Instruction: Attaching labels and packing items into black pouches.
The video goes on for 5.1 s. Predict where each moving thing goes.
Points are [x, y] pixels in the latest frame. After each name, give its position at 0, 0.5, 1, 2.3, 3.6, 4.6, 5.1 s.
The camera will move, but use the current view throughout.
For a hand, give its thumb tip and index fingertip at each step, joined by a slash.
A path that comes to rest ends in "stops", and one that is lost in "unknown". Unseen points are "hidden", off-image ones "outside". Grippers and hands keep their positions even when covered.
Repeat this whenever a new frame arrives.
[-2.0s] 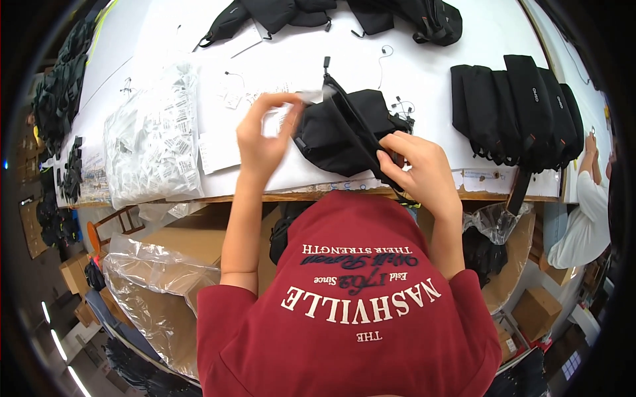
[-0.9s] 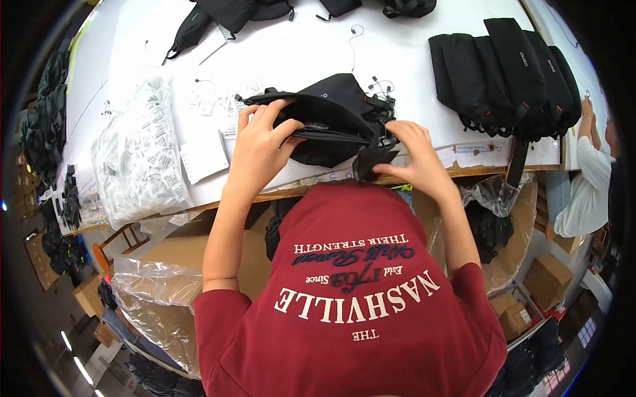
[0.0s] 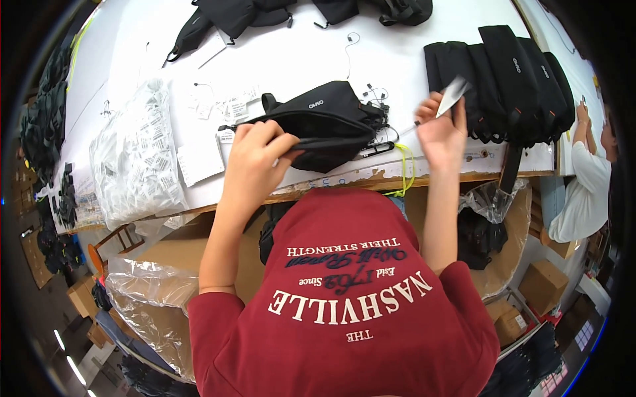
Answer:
black OSMO zip pouch: [313, 137] [320, 143] [324, 150] [319, 177] [306, 146] [548, 76] [546, 74]
black and white hang tag: [452, 96] [411, 89] hidden hidden hidden hidden hidden
left hand: [294, 150]/[290, 144] [306, 158]/[302, 150] [306, 165]/[314, 159] [315, 119]/[326, 107] [275, 148]/[257, 127] [202, 145]/[177, 135] [209, 143]/[186, 137]
right hand: [455, 99]/[442, 94] [422, 81]/[412, 90] [338, 157]/[343, 150] [338, 120]/[342, 110] [379, 134]/[360, 111] [564, 99]/[569, 95] [477, 94]/[476, 84]

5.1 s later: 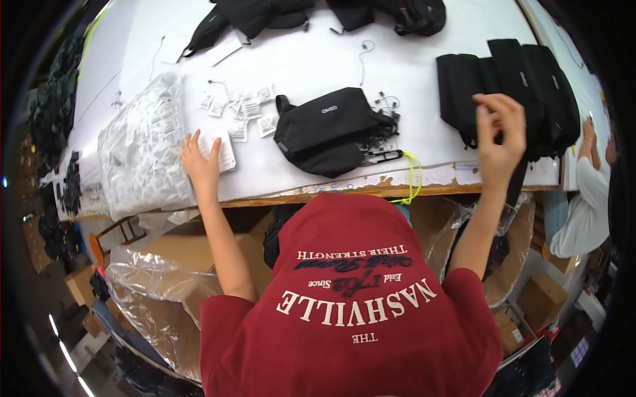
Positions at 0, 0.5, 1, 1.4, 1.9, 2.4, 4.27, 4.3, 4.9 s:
black and white hang tag: [217, 152] [211, 150] [208, 150] [249, 142] [307, 160] [354, 192] [357, 192] [356, 195] [354, 206]
black tag string: [363, 58] [363, 58] [371, 54] [368, 106] [326, 138] [352, 169] [365, 181] [364, 182] [359, 191]
left hand: [220, 140]/[197, 132] [229, 153]/[195, 153] [208, 154]/[189, 159] [276, 151]/[236, 123] [311, 159]/[308, 154] [343, 166]/[343, 168] [339, 186]/[338, 181] [343, 188]/[341, 183] [346, 194]/[343, 191]
right hand: [486, 108]/[486, 98] [397, 106]/[397, 102] [369, 81]/[368, 75] [360, 115]/[363, 110] [332, 145]/[339, 137] [361, 172]/[361, 170] [382, 181]/[379, 166] [377, 183]/[375, 166] [368, 191]/[368, 170]

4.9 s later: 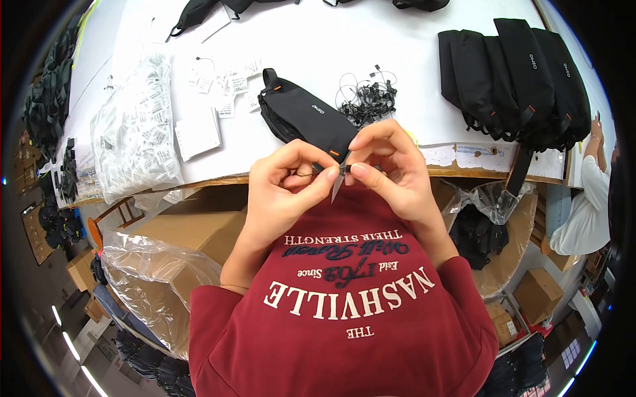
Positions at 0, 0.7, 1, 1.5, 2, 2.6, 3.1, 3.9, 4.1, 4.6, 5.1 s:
black OSMO zip pouch: [312, 119] [312, 119] [309, 122] [319, 140] [311, 159] [309, 191] [327, 199] [328, 198] [323, 186] [321, 180] [316, 156]
black and white hang tag: [338, 185] [358, 187] [374, 193] [374, 193] [381, 185] [388, 176] [438, 93] [383, 115] [407, 83] hidden hidden
black tag string: [342, 169] hidden hidden hidden hidden hidden [409, 142] [404, 158] hidden hidden hidden
left hand: [331, 171]/[328, 168] [337, 204]/[334, 200] [335, 191]/[334, 178] [296, 155]/[307, 142] [290, 167]/[298, 158] [287, 199]/[296, 190] [306, 206]/[308, 195] [313, 206]/[308, 197] [307, 199]/[305, 182] [317, 186]/[317, 175] [240, 81]/[229, 82]
right hand: [355, 169]/[355, 146] [338, 161]/[339, 149] [330, 139]/[340, 131] [353, 149]/[352, 142] [349, 160]/[347, 152] [406, 182]/[403, 163] [440, 102]/[420, 95] [393, 101]/[378, 116] [416, 85]/[406, 89] [345, 177]/[353, 164] [354, 171]/[358, 158]

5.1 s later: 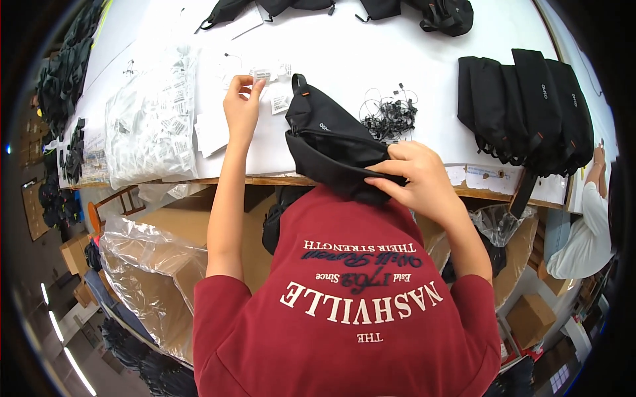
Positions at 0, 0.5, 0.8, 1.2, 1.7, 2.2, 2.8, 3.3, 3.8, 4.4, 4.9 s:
black OSMO zip pouch: [343, 164] [325, 131] [320, 125] [341, 155] [356, 179] [350, 173] [318, 144] [311, 139] [330, 159] [308, 141] [305, 137]
small white sachet: [258, 76] [324, 131] hidden hidden hidden hidden hidden hidden hidden hidden hidden
left hand: [267, 83]/[256, 82] [285, 118]/[290, 92] [281, 103]/[281, 93] [304, 95]/[325, 95] [350, 103]/[365, 115] [352, 100]/[362, 113] [296, 64]/[309, 80] [288, 62]/[303, 77] [329, 83]/[337, 91] [283, 64]/[304, 74] [281, 62]/[301, 74]
right hand: [375, 183]/[379, 170] [366, 163]/[364, 146] [382, 141]/[389, 142] [386, 128]/[383, 116] [388, 114]/[393, 108] [383, 133]/[386, 122] [355, 191]/[351, 183] [348, 187]/[347, 182] [354, 133]/[353, 127] [338, 188]/[338, 183] [337, 186]/[337, 181]

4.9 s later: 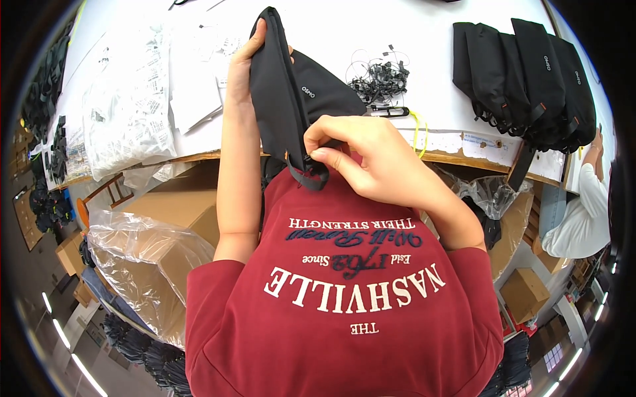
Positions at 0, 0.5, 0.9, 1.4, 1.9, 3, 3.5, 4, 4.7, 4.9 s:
black OSMO zip pouch: [280, 97] [325, 102] [326, 128] [352, 137] [580, 86] [578, 78] stops
black and white hang tag: hidden hidden hidden hidden [199, 101] [195, 99] [290, 99] [312, 106] [326, 111] [329, 112]
black tag string: hidden hidden hidden hidden hidden hidden [415, 47] [414, 32] [398, 63] [354, 78]
left hand: [258, 26]/[280, 37] [263, 71]/[271, 62] [297, 139]/[290, 92] [248, 113]/[270, 99] [196, 96]/[169, 91] [189, 97]/[177, 91] [319, 116]/[299, 74] [324, 102]/[327, 82] [335, 99]/[333, 89] [338, 98]/[332, 92]
right hand: [322, 153]/[321, 147] [371, 109]/[359, 86] [381, 114]/[361, 103] [401, 152]/[388, 126] unknown

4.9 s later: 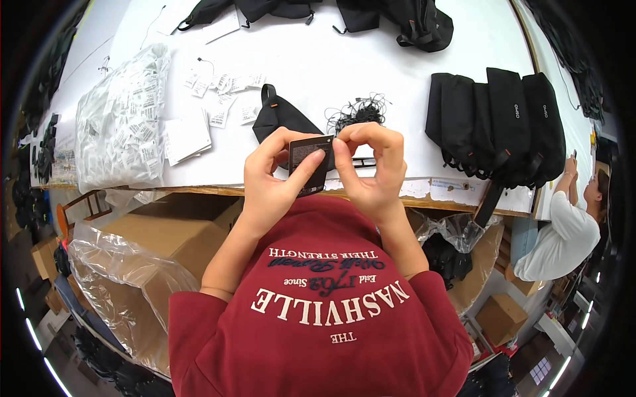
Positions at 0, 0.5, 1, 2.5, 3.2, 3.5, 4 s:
black OSMO zip pouch: [281, 119] [281, 119] [281, 119] [307, 181] [310, 201] [318, 208] [321, 208]
black and white hang tag: [310, 164] [316, 161] [304, 207] [316, 174] [315, 169] [318, 175] [314, 180]
black tag string: [335, 138] [334, 147] [321, 177] [309, 148] [338, 145] [343, 154] [337, 155]
left hand: [319, 154]/[314, 147] [313, 165]/[317, 155] [314, 175]/[314, 174] [298, 149]/[300, 146] [311, 149]/[311, 142] [327, 161]/[326, 156] [326, 164]/[323, 159]
right hand: [337, 144]/[358, 133] [333, 152]/[344, 144] [324, 171]/[329, 171] [316, 157]/[314, 151] [362, 149]/[360, 139] [358, 155]/[357, 149] [344, 161]/[350, 154]

